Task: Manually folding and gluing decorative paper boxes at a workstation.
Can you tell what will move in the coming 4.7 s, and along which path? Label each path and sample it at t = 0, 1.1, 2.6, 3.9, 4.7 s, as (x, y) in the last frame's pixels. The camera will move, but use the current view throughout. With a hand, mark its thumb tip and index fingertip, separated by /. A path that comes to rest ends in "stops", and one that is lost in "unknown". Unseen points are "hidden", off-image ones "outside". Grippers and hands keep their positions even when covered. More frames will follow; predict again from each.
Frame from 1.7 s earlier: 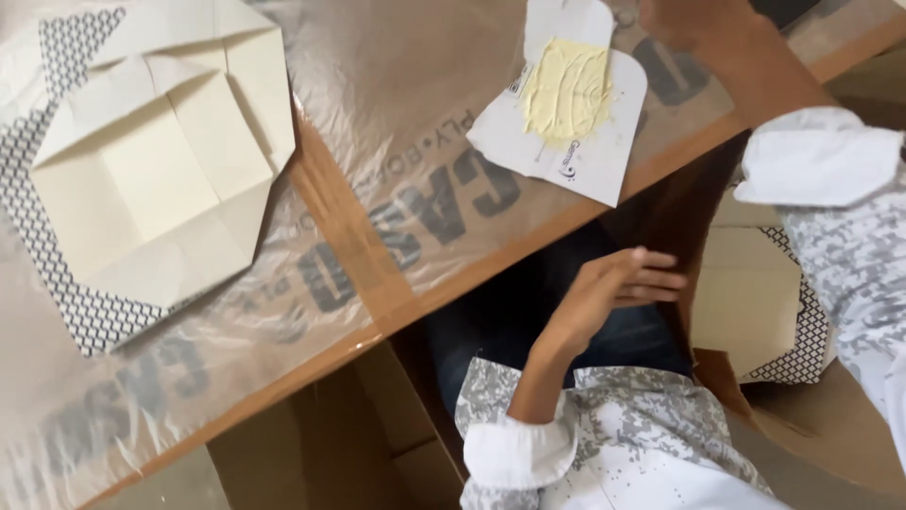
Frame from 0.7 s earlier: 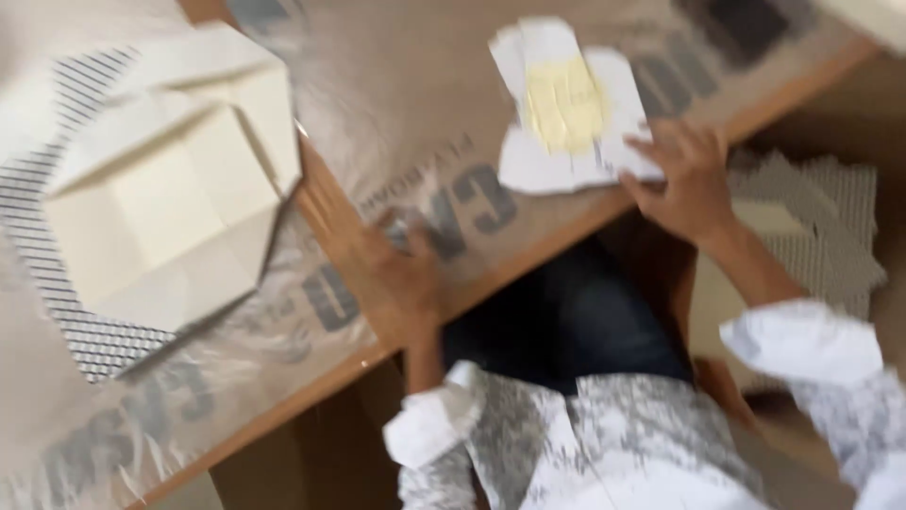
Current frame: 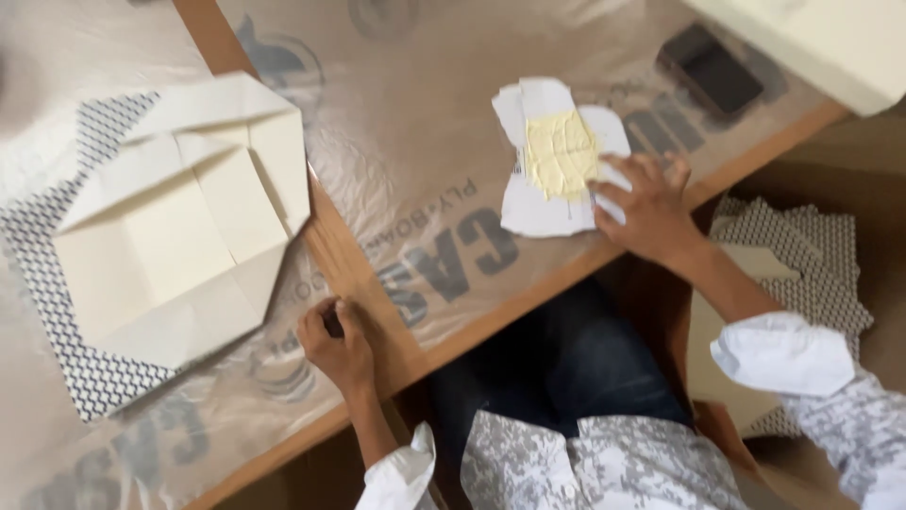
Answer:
cream paper box with black-and-white patterned flap: (156, 262) (184, 304) (376, 382) (370, 367) (368, 371)
white card with yellow glue: (562, 160) (554, 207) stops
left hand: (340, 303)/(334, 301) (286, 306)/(274, 316) (483, 471)/(485, 445) (465, 471)/(474, 442) (468, 467)/(469, 439)
right hand: (597, 214)/(592, 189) (660, 229)/(656, 222) (498, 332)/(486, 283) (541, 427)/(514, 399) (496, 311)/(471, 283)

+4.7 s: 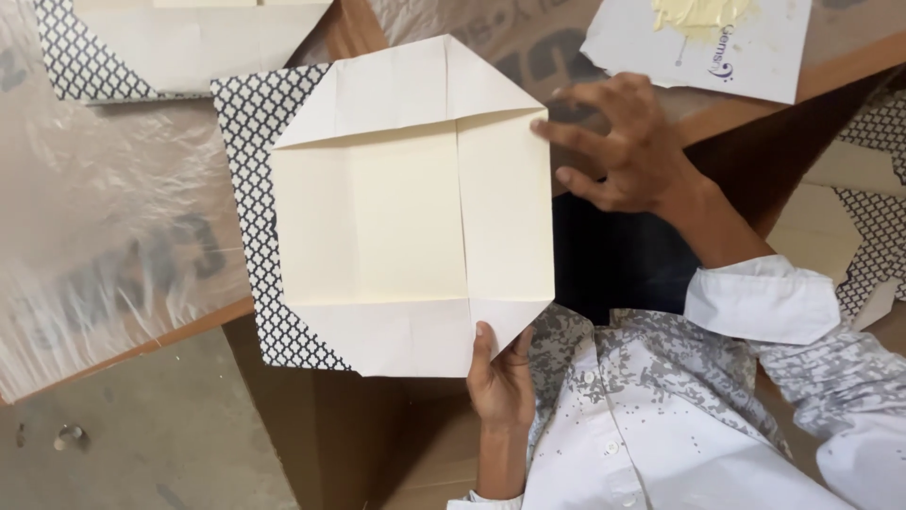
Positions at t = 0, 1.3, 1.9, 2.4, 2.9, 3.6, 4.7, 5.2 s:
cream paper box with black-and-white patterned flap: (389, 213) (409, 182) (432, 150) (420, 151) (421, 148) (413, 148) (406, 172) (396, 183)
left hand: (478, 327)/(482, 299) (508, 285)/(513, 276) (549, 248)/(565, 240) (542, 245)/(563, 240) (531, 242)/(544, 223) (525, 242)/(535, 223) (598, 219)/(629, 193) (480, 352)/(519, 302)
right hand: (556, 172)/(537, 127) (746, 79)/(740, 49) (634, 200)/(638, 145) (624, 225)/(607, 189) (641, 191)/(629, 149) (625, 256)/(591, 241) (742, 79)/(749, 38) (732, 75)/(741, 38)

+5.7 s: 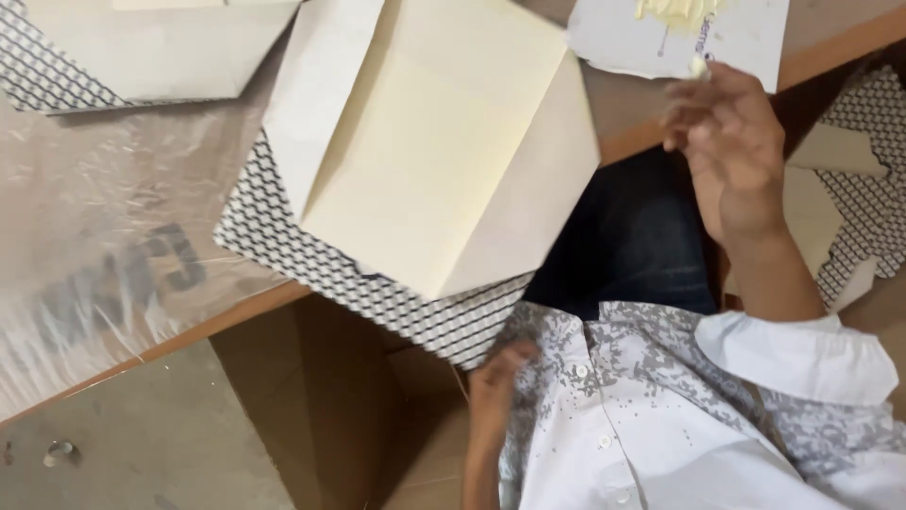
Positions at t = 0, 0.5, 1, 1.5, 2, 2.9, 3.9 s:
cream paper box with black-and-white patterned flap: (411, 163) (407, 164) (389, 229) (385, 215) (380, 212) (381, 210) (400, 207)
left hand: (502, 358)/(513, 351) (493, 235)/(468, 232) (441, 196)/(440, 213) (469, 205)/(467, 220) (465, 204)/(462, 213) (462, 204)/(459, 214) (456, 194)/(448, 211)
right hand: (701, 130)/(704, 81) (720, 147)/(674, 114) (576, 231)/(559, 176) (544, 187)/(526, 145) (556, 204)/(521, 182) (564, 228)/(519, 225) (582, 284)/(529, 281)

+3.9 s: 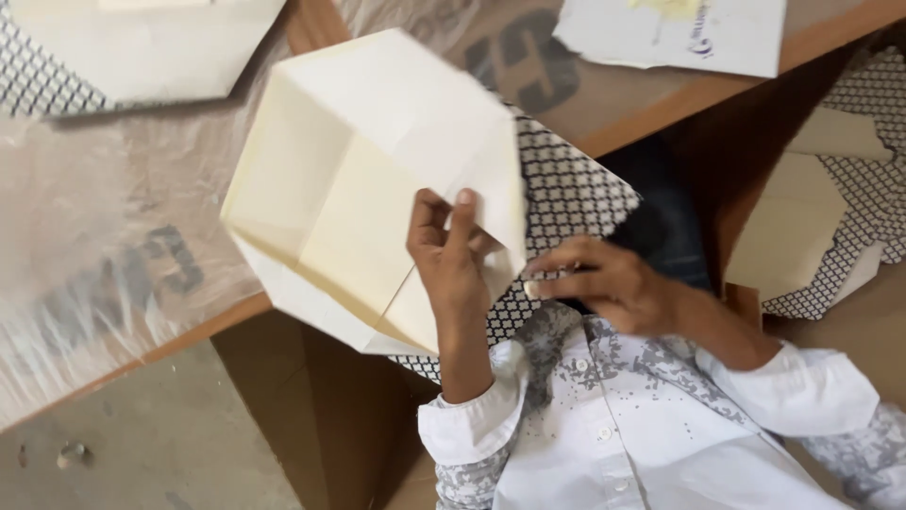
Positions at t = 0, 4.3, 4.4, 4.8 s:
cream paper box with black-and-white patterned flap: (403, 205) (315, 280) (321, 235) (300, 159)
left hand: (462, 193)/(453, 210) (385, 294)/(383, 263) (385, 283)/(391, 248) (401, 269)/(399, 231)

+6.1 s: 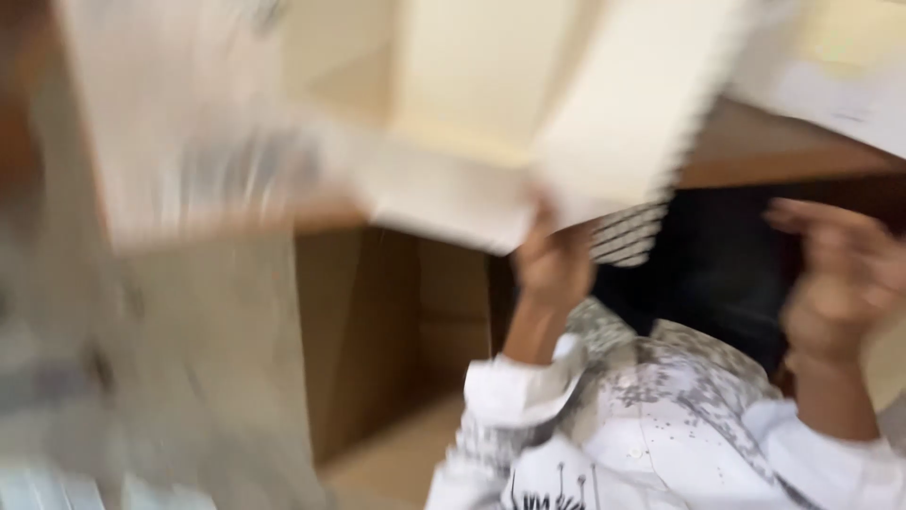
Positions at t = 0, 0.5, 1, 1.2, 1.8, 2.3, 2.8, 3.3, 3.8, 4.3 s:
cream paper box with black-and-white patterned flap: (495, 99) (583, 117) (653, 132) (514, 145) (481, 51) (518, 56) (514, 51) (482, 68) (469, 96) (464, 97)

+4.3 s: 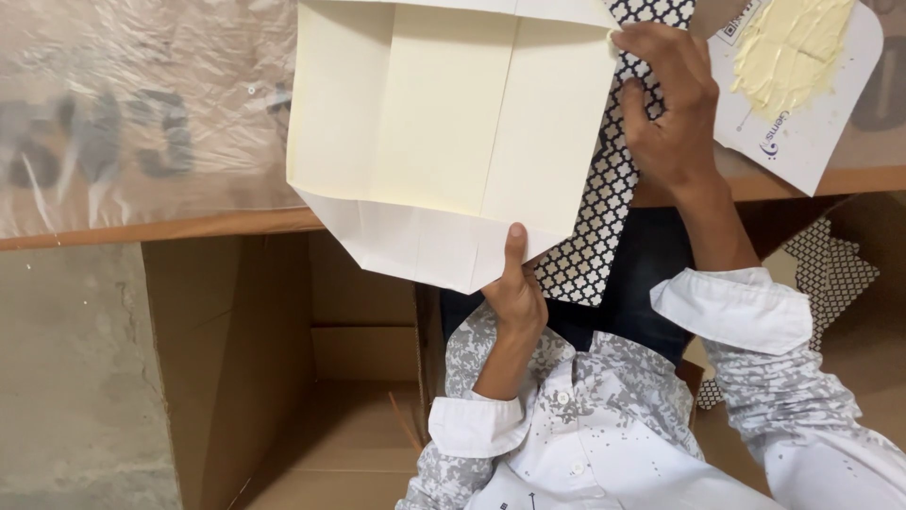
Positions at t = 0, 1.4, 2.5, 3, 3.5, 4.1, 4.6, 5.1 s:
cream paper box with black-and-white patterned flap: (467, 120) (464, 129) (472, 108) (520, 84) (501, 71) (499, 104) (492, 116) (494, 123)
left hand: (516, 231)/(496, 209) (507, 231)/(491, 207) (492, 223)/(479, 199) (649, 260)/(658, 230) (513, 185)/(492, 163) (532, 182)/(517, 193) stops
right hand: (637, 86)/(619, 48) (588, 242)/(563, 232) (639, 246)/(629, 227) (793, 138)/(833, 105) (800, 146)/(812, 123) (631, 197)/(639, 139) (609, 195)/(612, 148) (616, 194)/(603, 160)

